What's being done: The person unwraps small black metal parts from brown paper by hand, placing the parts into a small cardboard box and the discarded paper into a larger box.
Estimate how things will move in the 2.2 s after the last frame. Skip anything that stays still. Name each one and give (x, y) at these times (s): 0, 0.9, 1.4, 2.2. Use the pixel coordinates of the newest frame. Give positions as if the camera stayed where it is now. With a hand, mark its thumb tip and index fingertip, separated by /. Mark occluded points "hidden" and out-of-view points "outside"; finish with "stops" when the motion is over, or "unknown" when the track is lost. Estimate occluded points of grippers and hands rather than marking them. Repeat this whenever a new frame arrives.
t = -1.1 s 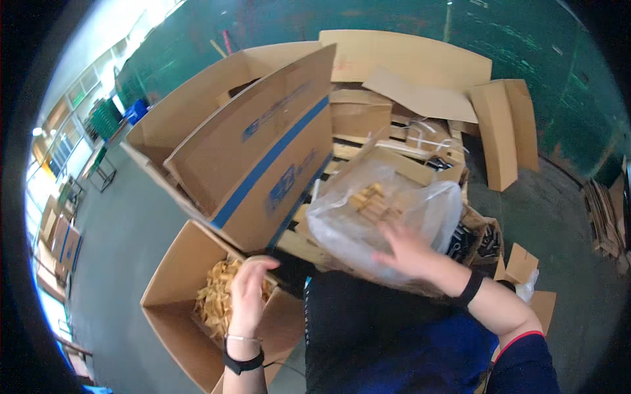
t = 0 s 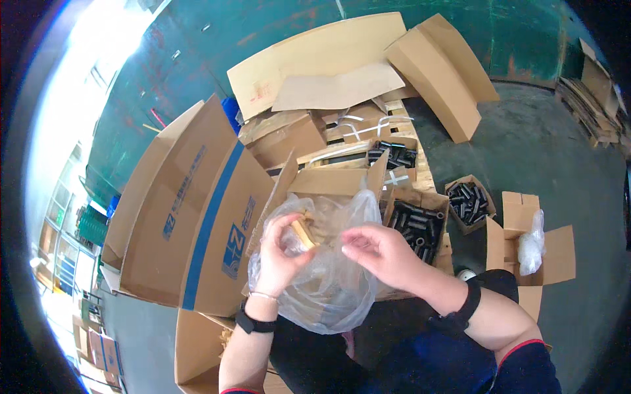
small part wrapped in brown paper: (305, 234) (350, 239) (335, 244) (337, 263)
clear plastic liner bag: (320, 266) (295, 266) stops
left hand: (312, 250)/(298, 221) (234, 339)/(232, 334) (344, 256)/(344, 241) (331, 262)/(327, 254)
right hand: (344, 258)/(341, 242) (350, 248)/(344, 226) (346, 252)/(338, 227) (338, 256)/(340, 252)

